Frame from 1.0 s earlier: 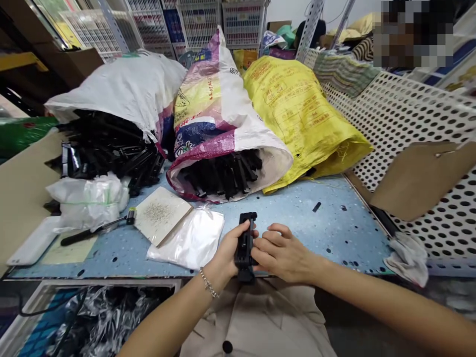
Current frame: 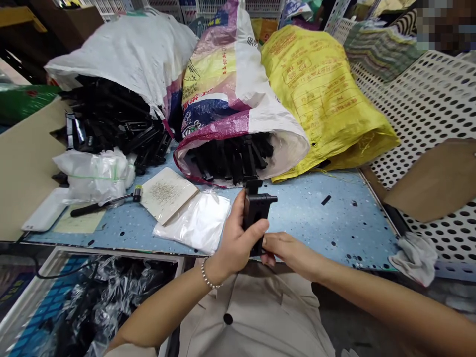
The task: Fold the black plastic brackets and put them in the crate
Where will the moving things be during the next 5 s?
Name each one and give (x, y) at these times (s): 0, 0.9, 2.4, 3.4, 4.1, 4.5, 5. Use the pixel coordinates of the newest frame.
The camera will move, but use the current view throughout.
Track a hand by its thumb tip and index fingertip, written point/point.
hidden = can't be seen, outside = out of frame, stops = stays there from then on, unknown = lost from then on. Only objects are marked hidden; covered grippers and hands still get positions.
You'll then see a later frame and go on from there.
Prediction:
black plastic folding bracket: (256, 218) (248, 221) (299, 233) stops
black plastic folding bracket: hidden hidden (238, 208) (247, 217) (277, 234) stops
black plastic folding bracket: hidden hidden hidden (318, 202) (327, 210) (288, 219) (244, 212)
left hand: (263, 214)/(252, 200) (261, 207)/(251, 203) (246, 198)/(239, 200) (260, 208)/(264, 199) (306, 236)/(286, 201) (286, 221)/(278, 214) (245, 204)/(240, 203)
right hand: (260, 238)/(264, 262) (260, 217)/(262, 225) (254, 215)/(254, 225) (275, 190)/(275, 195) (318, 208)/(303, 199) (287, 194)/(283, 205) (251, 236)/(252, 238)

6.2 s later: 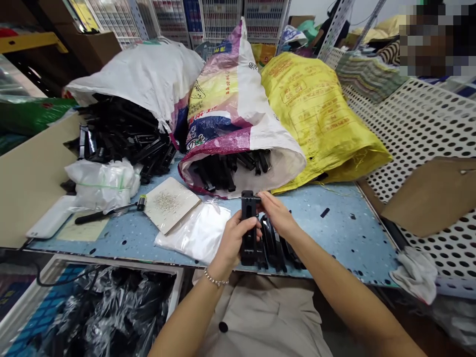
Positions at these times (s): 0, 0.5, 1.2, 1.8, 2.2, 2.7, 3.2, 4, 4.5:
black plastic folding bracket: (249, 228) (233, 231) (248, 225) stops
black plastic folding bracket: hidden hidden (258, 194) (252, 238) (233, 226) (238, 237) (245, 226) (222, 216) (211, 243)
left hand: (255, 220)/(255, 216) (233, 218)/(224, 212) (246, 212)/(242, 202) (261, 225)/(259, 223) (235, 209)/(237, 211) (237, 223)/(237, 221) (213, 237)/(213, 244) (181, 236)/(196, 229) (206, 268)/(223, 241)
right hand: (263, 195)/(258, 210) (250, 196)/(248, 203) (268, 201)/(263, 196) (266, 213)/(261, 214) (256, 255)/(255, 263) (263, 254)/(262, 226) (243, 252)/(246, 234) (230, 228)/(225, 231) (218, 244)/(212, 256)

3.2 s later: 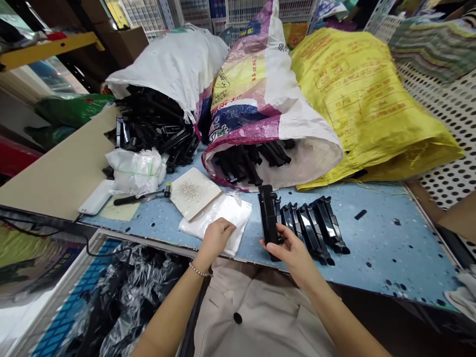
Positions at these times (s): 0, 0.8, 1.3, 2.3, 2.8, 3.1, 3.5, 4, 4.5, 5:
black plastic folding bracket: (295, 226) (295, 226) (295, 226) (295, 226) (295, 226) (295, 226) (295, 226) (295, 226) (274, 224) (245, 197)
black plastic folding bracket: (277, 213) (277, 213) (277, 213) (271, 229) (258, 203) (243, 203) (236, 239) (146, 305) hidden hidden
black plastic folding bracket: (269, 220) (246, 208) (233, 234) hidden hidden hidden hidden hidden hidden hidden
small clear plastic bag: hidden hidden hidden (222, 223) (223, 222) (220, 221) (222, 219) (141, 293) hidden hidden
left hand: (234, 228)/(234, 234) (204, 224)/(218, 219) (228, 257)/(246, 232) (214, 244)/(216, 243) (228, 220)/(225, 228) (214, 225)/(222, 226) (215, 237)/(228, 212) (143, 322)/(161, 312) (237, 230)/(239, 231) (223, 223)/(227, 223)
right hand: (268, 245)/(269, 228) (254, 220)/(248, 223) (241, 235)/(234, 246) (275, 210)/(261, 210) (259, 215)/(252, 212) (244, 211)/(241, 212) (244, 246)/(241, 249) (276, 230)/(257, 220) (292, 222)/(280, 214) (246, 210)/(240, 211)

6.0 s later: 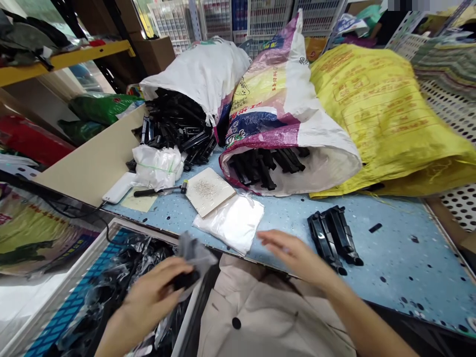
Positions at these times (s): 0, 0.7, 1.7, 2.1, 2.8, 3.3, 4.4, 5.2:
black plastic folding bracket: (344, 235) (344, 235) (344, 235) (344, 235) (344, 239) (291, 197) (273, 211) (146, 277)
black plastic folding bracket: (325, 242) (290, 228) (255, 238) (195, 274) hidden hidden hidden hidden
small clear plastic bag: (235, 222) (237, 219) (243, 221) (197, 264) hidden hidden hidden hidden
small clear plastic bag: hidden hidden hidden (235, 221) (237, 217) (237, 221) (238, 222) (163, 257)
left hand: (182, 286)/(194, 273) (248, 229)/(248, 232) (241, 245)/(260, 223) (190, 312)/(210, 302) (245, 236)/(245, 238) (244, 223)/(243, 222) (226, 221)/(239, 215) (185, 287)/(194, 280)
right hand: (272, 248)/(257, 237) (302, 230)/(293, 222) (259, 247)/(257, 250) (273, 252)/(260, 241) (343, 217)/(323, 218) (292, 218)/(285, 221) (272, 232)/(266, 236) (237, 253)/(231, 245)

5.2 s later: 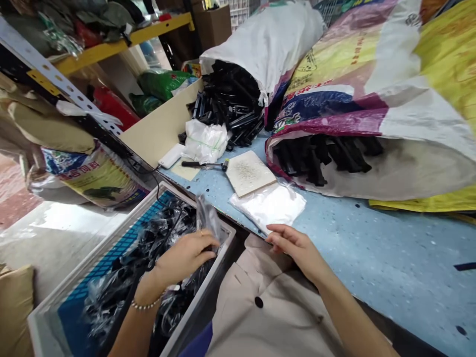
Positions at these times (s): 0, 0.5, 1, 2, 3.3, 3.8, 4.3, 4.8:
black plastic folding bracket: hidden hidden (323, 158) (344, 225) (416, 270) stops
black plastic folding bracket: hidden hidden hidden hidden (415, 213) (350, 217) (425, 223) (425, 223)
black plastic folding bracket: hidden hidden hidden hidden hidden hidden (340, 197) (347, 218)
right hand: (273, 238)/(266, 228) (298, 242)/(291, 238) (322, 174)/(326, 173) (354, 256)/(341, 248) (388, 200)/(363, 209) (344, 179)/(340, 185) (370, 201)/(347, 213) (375, 223)/(355, 224)

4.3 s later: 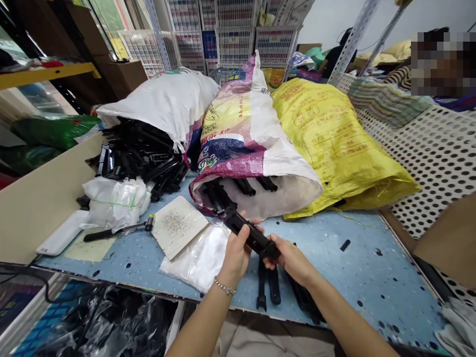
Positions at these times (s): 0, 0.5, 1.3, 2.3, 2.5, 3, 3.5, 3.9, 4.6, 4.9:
black plastic folding bracket: (305, 296) (305, 296) (305, 296) (296, 275) (300, 273) (332, 280) stops
black plastic folding bracket: (269, 280) (269, 280) (269, 280) (282, 281) (290, 276) (307, 275) stops
black plastic folding bracket: (251, 236) (255, 264) (266, 276) (266, 276) (277, 269) (285, 267) stops
black plastic folding bracket: hidden hidden (267, 191) (247, 274) (259, 274) (271, 283) stops
black plastic folding bracket: hidden hidden (244, 187) (244, 187) (244, 187) (245, 192) (254, 255) (237, 267) (241, 291) (255, 241)
left hand: (248, 228)/(247, 217) (265, 244)/(261, 238) (253, 244)/(246, 228) (248, 253)/(251, 256) (253, 251)/(258, 250) (247, 245)/(246, 232) (265, 256)/(260, 244) (244, 252)/(248, 248) (225, 269)/(227, 276) (221, 267)/(215, 272)
right hand: (275, 228)/(267, 241) (276, 258)/(269, 258) (271, 198)/(267, 194) (280, 266)/(279, 263) (279, 239)/(277, 234) (251, 198)/(246, 192) (268, 235)/(264, 230) (253, 284)/(253, 280) (258, 297)/(248, 277) (258, 265)/(253, 256)

